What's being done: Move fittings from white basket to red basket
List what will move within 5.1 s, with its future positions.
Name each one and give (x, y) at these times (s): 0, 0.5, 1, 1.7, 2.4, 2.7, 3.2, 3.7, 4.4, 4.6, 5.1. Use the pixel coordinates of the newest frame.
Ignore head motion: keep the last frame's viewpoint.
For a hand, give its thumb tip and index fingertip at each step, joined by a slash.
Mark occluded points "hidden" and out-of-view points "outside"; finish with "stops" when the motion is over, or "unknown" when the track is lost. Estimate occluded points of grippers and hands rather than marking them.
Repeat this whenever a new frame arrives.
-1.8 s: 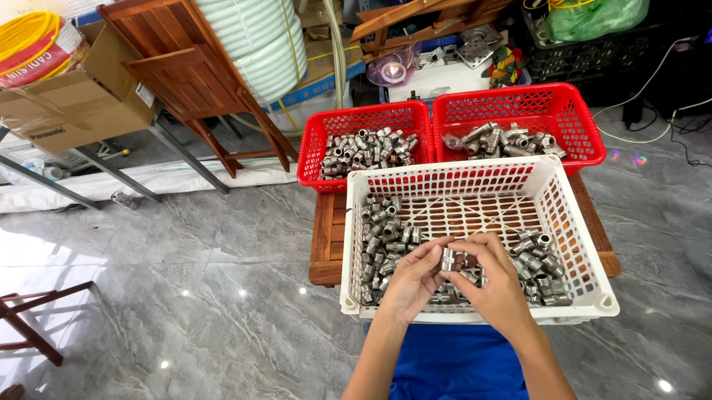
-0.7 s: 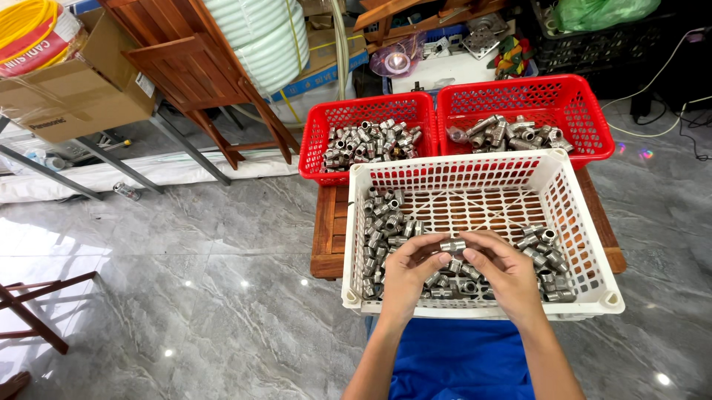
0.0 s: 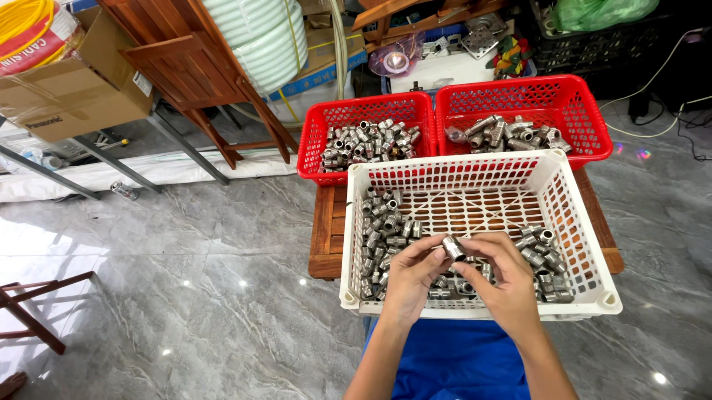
steel pipe fitting: (454, 248) (450, 255) (450, 255) (453, 253) (448, 251) (453, 243) (401, 129) hidden hidden hidden hidden
steel pipe fitting: (531, 230) (531, 230) (531, 230) (531, 230) (531, 230) (531, 230) (531, 230) (506, 221) (470, 207) (460, 225) (444, 241)
left hand: (442, 253)/(444, 236) (440, 250)/(449, 235) (439, 251)/(446, 234) (456, 264)/(457, 241) (444, 260)/(440, 242) (450, 255)/(445, 236) (406, 138)/(403, 137) (408, 141)/(405, 132) (444, 252)/(442, 240) (440, 250)/(435, 230) (435, 248)/(431, 234)
right hand: (457, 267)/(460, 241) (453, 267)/(455, 242) (453, 267)/(453, 241) (465, 258)/(461, 241) (457, 262)/(456, 243) (463, 257)/(462, 237) (552, 264)/(546, 249) (526, 229)/(523, 220) (477, 194)/(463, 196) (470, 215)/(451, 214) (458, 232)/(440, 229)

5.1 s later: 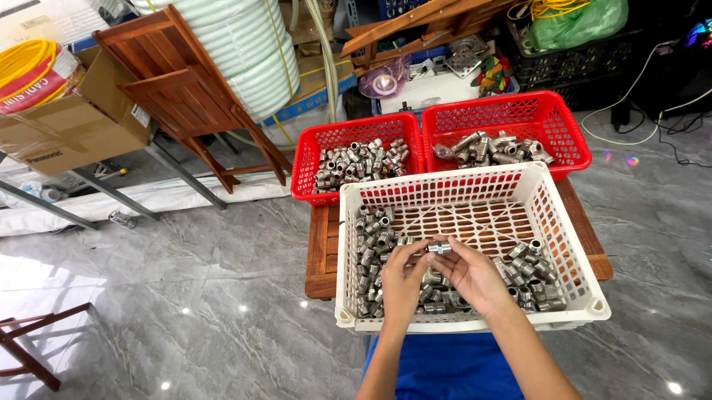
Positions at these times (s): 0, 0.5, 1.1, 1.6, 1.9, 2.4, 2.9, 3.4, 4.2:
steel pipe fitting: (439, 248) (440, 238) (442, 258) (437, 257) (426, 249) (441, 248) (434, 258) (442, 263) (434, 258)
left hand: (431, 255)/(426, 242) (429, 252)/(434, 239) (435, 258)/(441, 249) (432, 254)/(440, 244) (435, 257)/(422, 230) (433, 259)/(427, 240) (435, 268)/(429, 251) (446, 273)/(428, 247) (438, 268)/(426, 247)
right hand: (452, 239)/(435, 237) (448, 241)/(441, 224) (440, 271)/(436, 239) (437, 270)/(433, 241) (451, 262)/(441, 243) (457, 258)/(453, 239) (443, 265)/(434, 242) (449, 257)/(431, 242) (443, 254)/(432, 254)

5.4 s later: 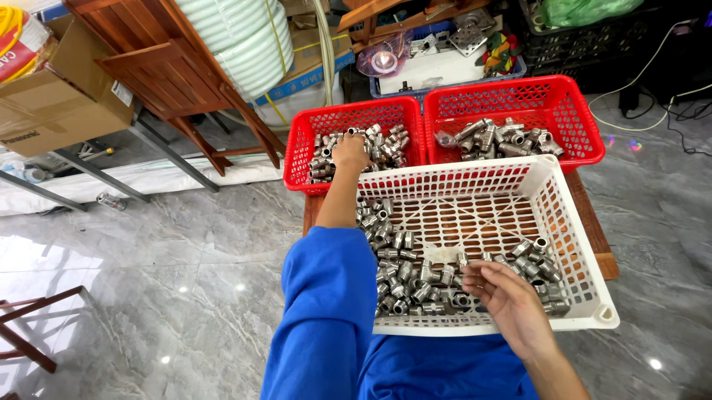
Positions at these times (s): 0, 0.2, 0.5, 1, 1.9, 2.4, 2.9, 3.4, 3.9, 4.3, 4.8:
left hand: (373, 163)/(358, 140) (370, 139)/(360, 122) (374, 233)/(367, 222) (373, 287)/(369, 279) (411, 285)/(412, 273) (419, 288)/(419, 267) (432, 294)/(422, 275) (432, 283)/(429, 260) (416, 275)/(419, 258) (415, 276)/(421, 260) (422, 283)/(422, 263)
right hand: (484, 274)/(470, 262) (450, 256)/(441, 247) (408, 261)/(404, 257) (405, 261)/(407, 247) (423, 294)/(421, 273) (439, 283)/(432, 264) (441, 275)/(435, 259) (440, 282)/(433, 265) (429, 300)/(432, 274) (431, 299)/(431, 273) (437, 297)/(433, 274)

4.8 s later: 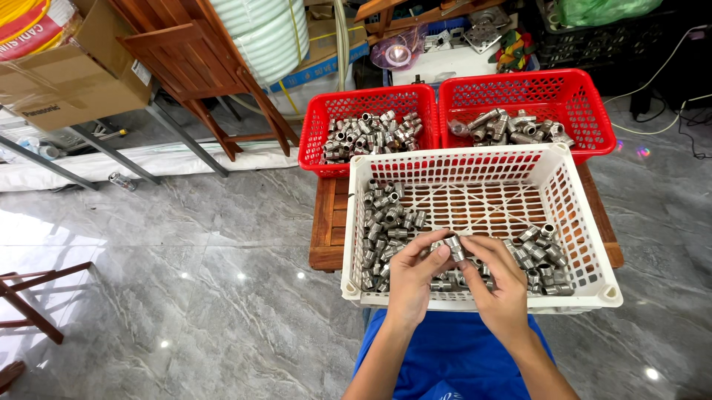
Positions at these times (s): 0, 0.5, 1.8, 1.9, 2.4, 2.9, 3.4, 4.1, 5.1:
steel pipe fitting: (455, 248) (458, 247) (454, 246) (453, 245) (447, 244) (334, 122) hidden hidden hidden
steel pipe fitting: (421, 219) (421, 219) (421, 219) (421, 219) (421, 219) (421, 219) (421, 219) (428, 211) (442, 226)
left hand: (448, 249)/(448, 231) (447, 252)/(451, 234) (443, 256)/(443, 237) (442, 256)/(443, 237) (448, 255)/(442, 229) (345, 128)/(336, 115) (344, 129)/(334, 125) (397, 231)/(397, 219) (437, 238)/(438, 229)
right hand: (462, 261)/(459, 239) (469, 261)/(463, 240) (461, 234)/(448, 229) (461, 234)/(446, 227) (453, 232)/(437, 223) (500, 250)/(477, 242) (495, 254)/(483, 245) (432, 224)/(428, 206) (448, 242)/(438, 213)

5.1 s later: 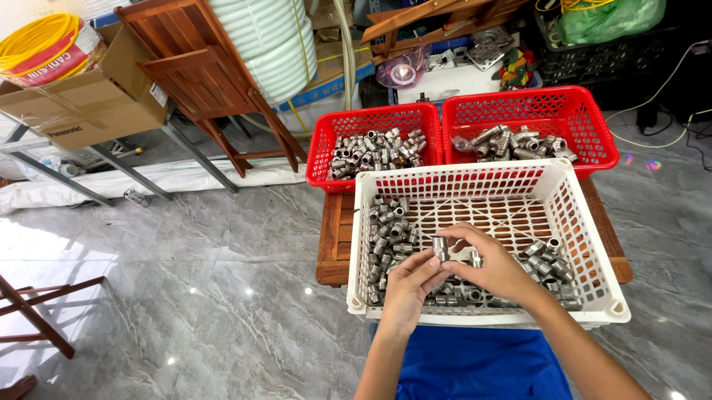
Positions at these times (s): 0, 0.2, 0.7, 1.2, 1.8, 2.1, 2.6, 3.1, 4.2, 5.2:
left hand: (436, 261)/(437, 252) (437, 259)/(438, 248) (435, 255)/(435, 240) (433, 247)/(434, 234) (429, 248)/(432, 234) (427, 252)/(431, 240) (428, 252)/(433, 238) (431, 254)/(432, 231) (441, 259)/(438, 243) (433, 257)/(439, 246)
right hand: (447, 265)/(437, 236) (450, 253)/(438, 232) (451, 241)/(439, 237) (446, 253)/(442, 235) (440, 263)/(442, 232) (440, 264)/(440, 234) (439, 266)/(441, 236) (435, 269)/(441, 234) (459, 262)/(454, 242) (448, 283)/(446, 262)

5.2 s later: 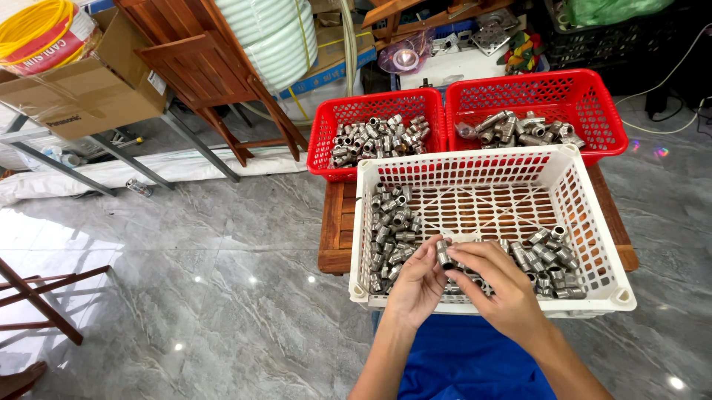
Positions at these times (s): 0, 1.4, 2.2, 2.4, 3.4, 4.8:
steel pipe fitting: (445, 254) (459, 254) (460, 245) (458, 248) hidden hidden
left hand: (434, 249)/(441, 237) (454, 263)/(457, 262) (449, 258)/(457, 259) (449, 257)/(455, 259) (344, 159)/(341, 155) (430, 249)/(423, 237)
right hand: (449, 276)/(447, 254) (459, 249)/(447, 238) (464, 229)/(464, 244) (461, 231)/(460, 246) (439, 282)/(432, 276) (446, 252)/(440, 234)

